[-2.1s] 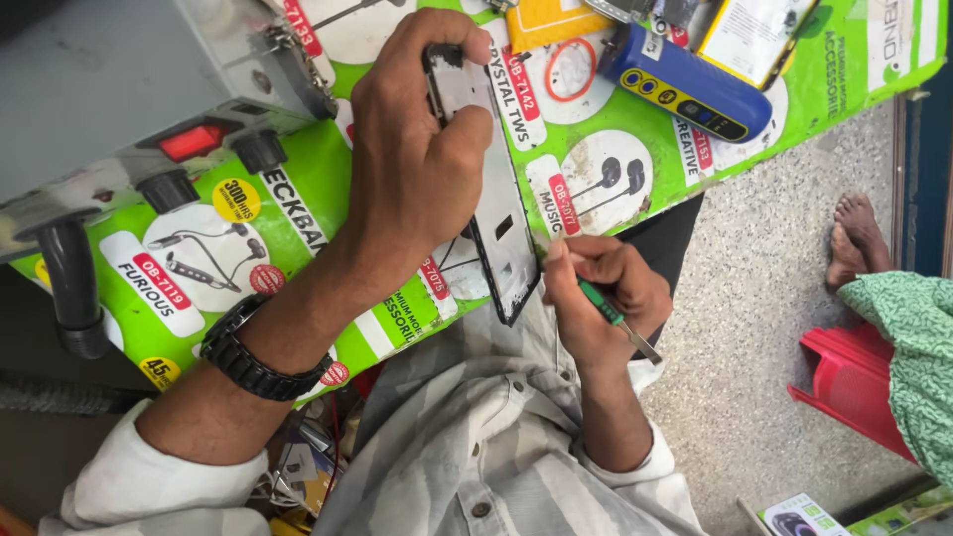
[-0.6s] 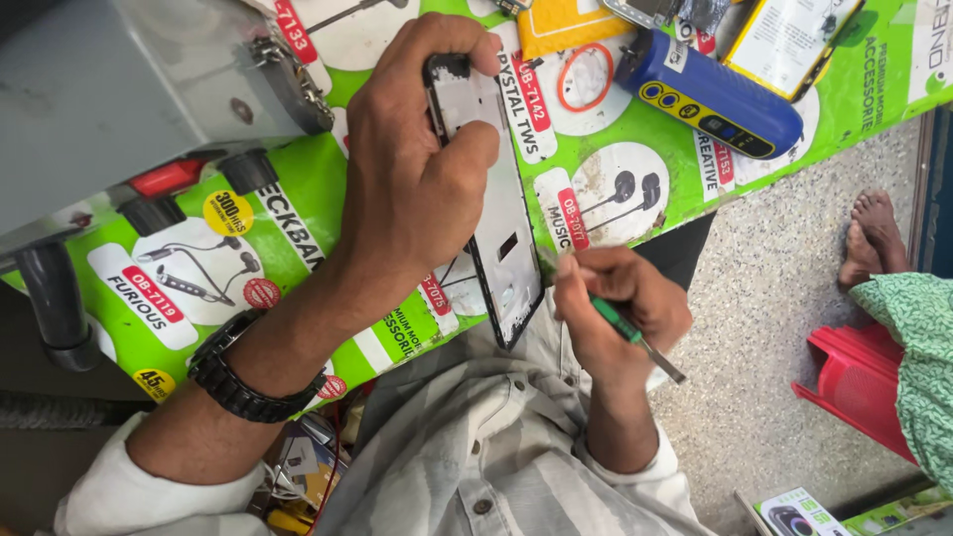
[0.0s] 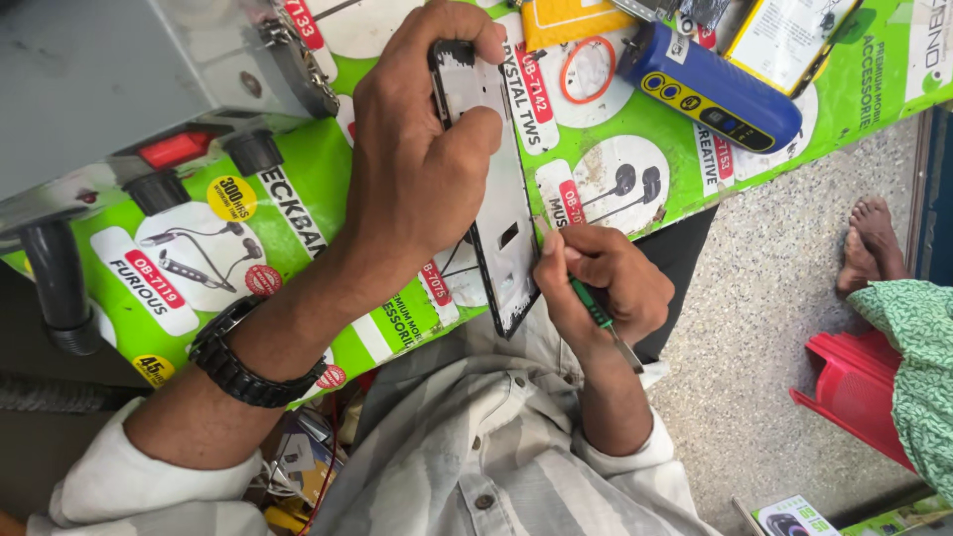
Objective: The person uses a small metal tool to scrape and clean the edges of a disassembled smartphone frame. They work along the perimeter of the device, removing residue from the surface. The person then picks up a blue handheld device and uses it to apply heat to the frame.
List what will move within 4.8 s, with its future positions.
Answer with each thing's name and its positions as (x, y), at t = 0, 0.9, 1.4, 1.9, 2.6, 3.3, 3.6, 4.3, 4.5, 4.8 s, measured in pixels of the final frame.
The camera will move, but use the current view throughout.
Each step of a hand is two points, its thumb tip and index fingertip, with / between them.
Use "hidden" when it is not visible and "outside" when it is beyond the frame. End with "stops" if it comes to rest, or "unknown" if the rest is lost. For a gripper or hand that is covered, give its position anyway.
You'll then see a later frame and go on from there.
silver smartphone frame with black rim: (493, 188) (494, 189) (455, 128) (540, 200) (567, 146) (608, 148) (613, 145) (618, 139) stops
metal pry tool with green grip: (590, 302) (625, 292) (708, 252) (756, 242) (736, 205) (761, 190) (772, 185) (779, 188) (784, 191) (791, 196)
left hand: (469, 120)/(480, 61) (473, 117)/(484, 63) (439, 134)/(380, 32) (562, 235)/(351, 180) (505, 81)/(415, 68) (561, 100)/outside (558, 96)/outside (564, 91)/outside (559, 90)/outside (558, 84)/outside
right hand: (547, 238)/(579, 276) (567, 235)/(601, 263) (617, 193)/(649, 170) (660, 163)/(714, 115) (713, 103)/(756, 93) (747, 90)/(802, 85) (760, 84)/(807, 86) (769, 89)/(806, 92) (774, 84)/(808, 99) (780, 86)/(818, 107)

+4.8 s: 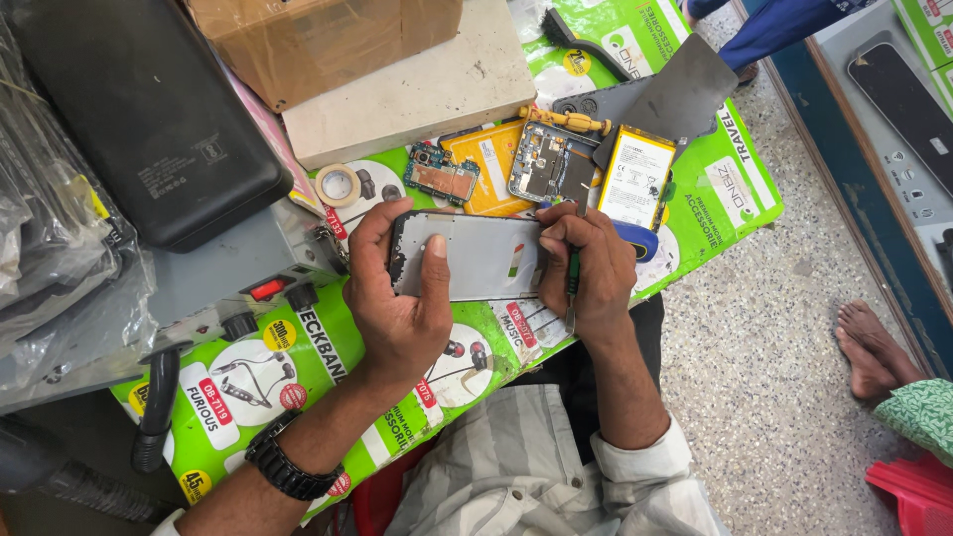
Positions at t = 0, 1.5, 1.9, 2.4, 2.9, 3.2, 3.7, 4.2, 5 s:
metal pry tool with green grip: (573, 268) (580, 269) (565, 271) (561, 269) (568, 264) (578, 261) (632, 248) (587, 256) (618, 249)
left hand: (437, 241)/(400, 202) (445, 250)/(409, 213) (448, 258)/(411, 225) (453, 260)/(416, 226) (445, 249)/(408, 210) (441, 246)/(404, 207) (426, 236)/(390, 197) (434, 247)/(394, 212) (416, 237)/(375, 207)
right hand: (547, 225)/(558, 230) (538, 237)/(549, 210) (536, 228)/(543, 212) (535, 225)/(546, 214) (542, 222)/(557, 221) (554, 220)/(572, 215) (630, 197)/(625, 177) (554, 214)/(560, 197) (608, 203)/(609, 212)

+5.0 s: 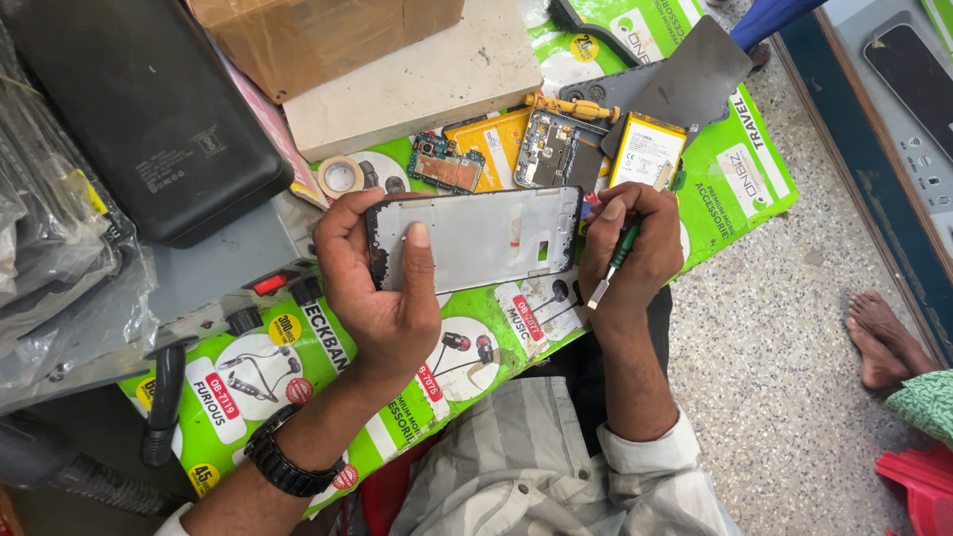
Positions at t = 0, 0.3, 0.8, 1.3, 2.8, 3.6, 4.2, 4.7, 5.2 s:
silver smartphone frame with black rim: (475, 238) (474, 239) (488, 265) (484, 265) (496, 274) (493, 272) (503, 281) (501, 281) (495, 278)
metal pry tool with green grip: (625, 243) (634, 246) (594, 265) (574, 263) (633, 252) (622, 252) (615, 252) stops
left hand: (417, 232)/(375, 200) (416, 230)/(373, 194) (465, 263)/(431, 230) (466, 262)/(431, 228) (459, 263)/(429, 226) (452, 251)/(427, 210) (470, 266)/(445, 225) (468, 260)/(444, 221) (458, 250)/(434, 212)
right hand: (615, 195)/(616, 204) (628, 191)/(627, 174) (544, 230)/(563, 211) (550, 224)/(562, 216) (568, 232)/(618, 241) (574, 250)/(607, 239) (550, 253)/(602, 239) (553, 254)/(601, 242) (559, 250)/(595, 243)

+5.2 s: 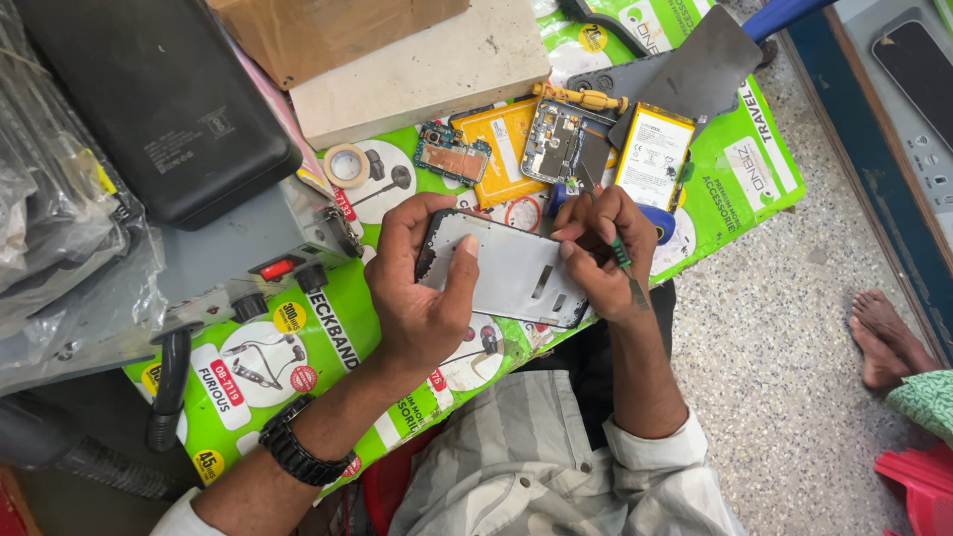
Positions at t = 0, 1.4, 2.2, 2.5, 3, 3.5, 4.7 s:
silver smartphone frame with black rim: (503, 270) (490, 255) (480, 256) (482, 257) (488, 282) (482, 291) (482, 296)
metal pry tool with green grip: (618, 249) (615, 262) (566, 259) (583, 262) (640, 294) (601, 314) (572, 324)
left hand: (468, 240)/(445, 201) (446, 222)/(422, 183) (454, 236)/(431, 187) (455, 236)/(433, 189) (457, 232)/(440, 202) (454, 236)/(449, 214) (453, 246)/(449, 226)
right hand: (568, 244)/(605, 237) (553, 237)/(601, 252) (527, 226)/(562, 247) (552, 219)/(584, 244) (612, 266)/(626, 248) (564, 294)/(568, 287) (537, 298)/(567, 312)

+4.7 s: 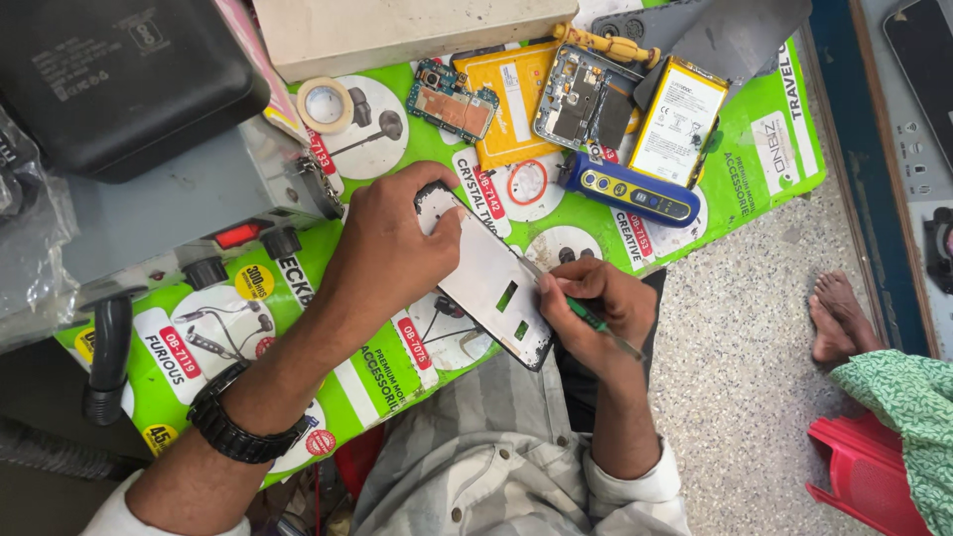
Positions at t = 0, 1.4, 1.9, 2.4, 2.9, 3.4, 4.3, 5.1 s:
metal pry tool with green grip: (582, 311) (590, 314) (601, 312) (606, 320) (583, 309) (588, 305) (605, 309) (596, 315)
right hand: (544, 279)/(578, 298) (552, 280)/(585, 302) (564, 277)/(595, 296) (566, 283)/(596, 301) (547, 275)/(579, 298) (545, 274)/(582, 296) (566, 273)/(596, 294) (556, 278)/(585, 298)

